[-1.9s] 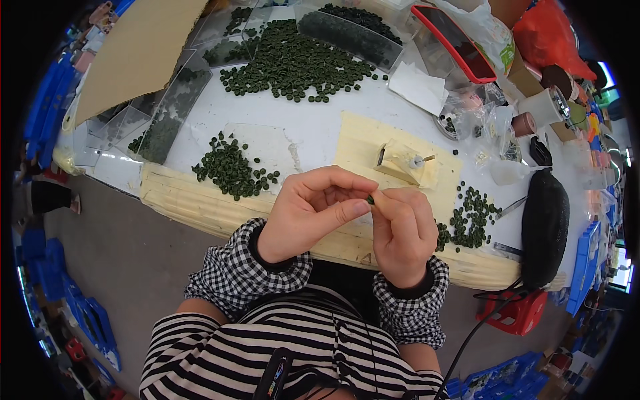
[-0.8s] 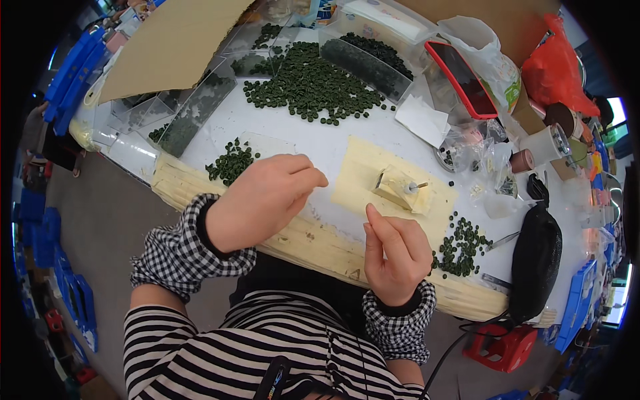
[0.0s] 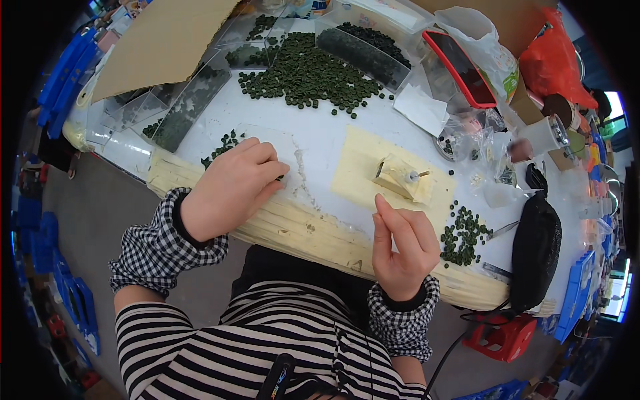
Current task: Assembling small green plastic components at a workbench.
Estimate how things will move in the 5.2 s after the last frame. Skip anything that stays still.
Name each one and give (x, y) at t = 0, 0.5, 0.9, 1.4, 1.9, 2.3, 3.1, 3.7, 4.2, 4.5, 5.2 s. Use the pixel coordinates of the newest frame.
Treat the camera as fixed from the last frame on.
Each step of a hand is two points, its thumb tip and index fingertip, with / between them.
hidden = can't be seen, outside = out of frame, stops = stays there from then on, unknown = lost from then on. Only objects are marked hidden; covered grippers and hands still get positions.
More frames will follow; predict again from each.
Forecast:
small green plastic cone: hidden hidden hidden (372, 190) (371, 196) (374, 201) (375, 204) stops
small green plastic disc: hidden hidden hidden (395, 208) (383, 205) (387, 207) (387, 206) (384, 208) stops
left hand: (274, 184)/(283, 170) (269, 185)/(279, 175) (278, 187)/(291, 178) (361, 190)/(373, 182) (358, 192)/(375, 188) (364, 202)/(376, 193) (364, 207)/(373, 196) (365, 213)/(375, 200) stops
right hand: (377, 216)/(383, 198) (394, 228)/(398, 221) (395, 229)/(401, 225) (391, 213)/(399, 198) (385, 213)/(393, 201) (386, 214)/(394, 206) (387, 213)/(393, 205) (384, 215)/(390, 206) (381, 214)/(389, 206) (382, 214)/(389, 206) (380, 221)/(382, 210)

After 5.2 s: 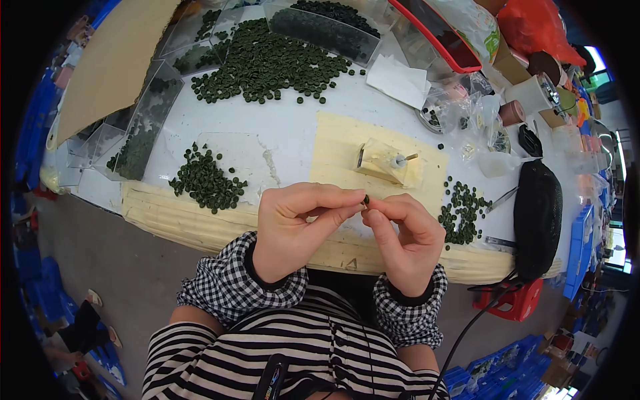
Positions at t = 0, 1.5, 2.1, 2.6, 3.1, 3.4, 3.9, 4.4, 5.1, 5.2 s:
small green plastic cone: (364, 202) (365, 203) (362, 200) (361, 204) (361, 203) (353, 189) stops
small green plastic disc: (367, 200) (368, 202) (365, 200) (364, 204) (364, 203) (355, 188) stops
thin needle applicator with wooden handle: (408, 158) (408, 158) (408, 158) (408, 158) (408, 158) (408, 158) (423, 188) (384, 189) (406, 158) (409, 158)
left hand: (349, 211)/(359, 196) (348, 210)/(362, 196) (352, 210)/(360, 193) (347, 211)/(360, 198) (346, 209)/(360, 198) (342, 192)/(354, 180) (336, 190)/(353, 181) (339, 193)/(355, 183) (343, 198)/(351, 175) (343, 199)/(350, 175)
right hand: (369, 215)/(369, 204) (368, 220)/(370, 203) (366, 221)/(370, 198) (364, 225)/(365, 203) (364, 224)/(367, 202) (415, 190)/(424, 171) (432, 185)/(440, 174) (403, 183)/(402, 176) (413, 163)/(423, 156) (411, 175)/(421, 160)

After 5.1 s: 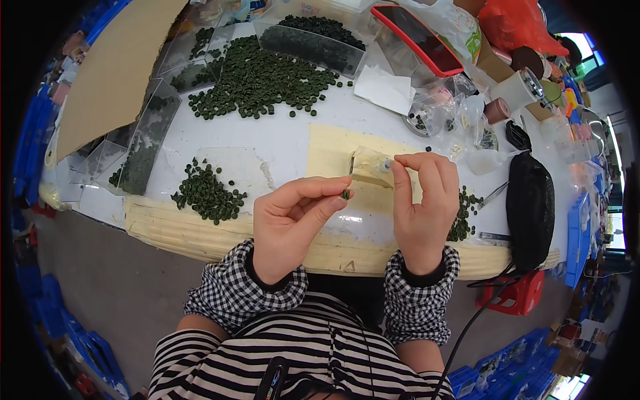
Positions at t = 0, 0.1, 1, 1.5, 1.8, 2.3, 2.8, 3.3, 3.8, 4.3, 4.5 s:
small green plastic cone: (345, 194) (345, 195) (351, 200) (352, 202) (352, 203) (341, 222) hidden hidden hidden hidden hidden
small green plastic disc: (347, 194) (347, 194) (354, 200) (355, 202) (355, 203) (341, 222) hidden hidden hidden hidden hidden
left hand: (336, 203)/(343, 182) (336, 204)/(342, 181) (340, 209)/(349, 194) (342, 209)/(352, 194) (342, 211)/(352, 196) (335, 211)/(343, 196) (322, 231)/(327, 222) (273, 315)/(277, 303) (277, 289)/(289, 273) (267, 279)/(278, 256) (233, 221)/(234, 193)
right hand: (401, 166)/(410, 159) (399, 177)/(407, 163) (356, 222)/(357, 197) (356, 224)/(358, 200) (355, 224)/(357, 201) (394, 222)/(398, 206) (407, 234)/(417, 236) (333, 299)/(327, 290) (333, 262)/(333, 247) (371, 284)/(371, 270) (382, 285)/(382, 271)

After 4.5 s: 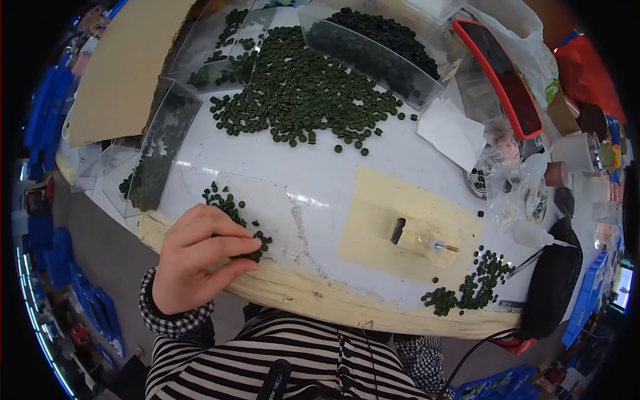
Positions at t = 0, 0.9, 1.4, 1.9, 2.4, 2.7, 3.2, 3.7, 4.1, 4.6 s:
thin needle applicator with wooden handle: (448, 247) (448, 247) (448, 247) (448, 247) (448, 247) (448, 247) (448, 247) (448, 247) (445, 244) (436, 296)
small green plastic cone: hidden hidden (339, 299) (382, 263) (389, 282) (382, 256) (372, 239) (363, 233) (373, 239) (385, 256)
small green plastic disc: hidden hidden hidden (398, 285) (446, 275) (429, 283) (408, 292) stops
left hand: (253, 269)/(255, 245) (258, 248)/(262, 246) (331, 297)/(346, 276) (368, 262)/(388, 252) (376, 279)/(395, 265) (366, 259)/(386, 243) (357, 243)/(377, 225) (349, 239)/(369, 217) (358, 243)/(377, 224) (370, 257)/(390, 243)
right hand: (394, 314)/(397, 301) (347, 290)/(348, 279) (435, 279)/(442, 277) (403, 292)/(417, 291) (444, 280)/(457, 279) (458, 249)/(463, 238) (456, 265)/(462, 263) (403, 290)/(413, 283) (444, 244)/(454, 239) (453, 283)/(460, 276)

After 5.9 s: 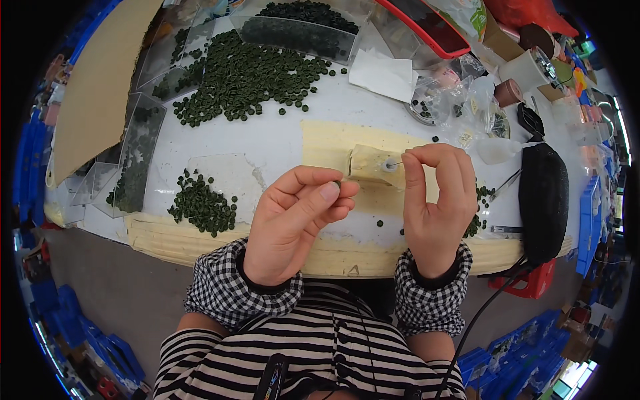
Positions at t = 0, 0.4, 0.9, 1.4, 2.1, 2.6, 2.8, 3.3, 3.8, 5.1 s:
thin needle applicator with wooden handle: (398, 163) (421, 175) (387, 193) (383, 193) (387, 164) stops
small green plastic cone: (337, 184) (341, 187) (354, 202) (356, 202) (343, 188) (336, 183) (342, 187) (349, 196) (354, 201) (350, 197)
small green plastic disc: (380, 223) (380, 223) (380, 223) (380, 223) (380, 223) (378, 212) (378, 207) (375, 194) (364, 198) (354, 195)
left hand: (325, 188)/(337, 172) (330, 198)/(338, 173) (343, 209)/(350, 190) (346, 211)/(355, 187) (329, 195)/(342, 175) (324, 193)/(334, 173) (331, 196)/(338, 177) (341, 205)/(344, 185) (344, 213)/(348, 193) (341, 211)/(347, 191)
right hand: (412, 157)/(419, 156) (441, 171)/(444, 168) (418, 182)/(411, 175) (408, 183)/(400, 176) (409, 159)/(417, 150) (387, 232)/(386, 221) (388, 228)/(394, 221) (376, 200)/(379, 186) (368, 206)/(370, 193) (363, 217)/(357, 196)

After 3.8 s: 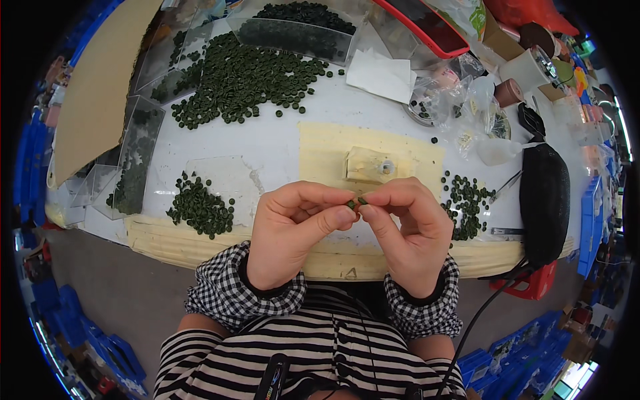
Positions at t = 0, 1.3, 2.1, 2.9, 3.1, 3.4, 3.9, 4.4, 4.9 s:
right hand: (366, 209)/(368, 195) (360, 220)/(354, 199) stops

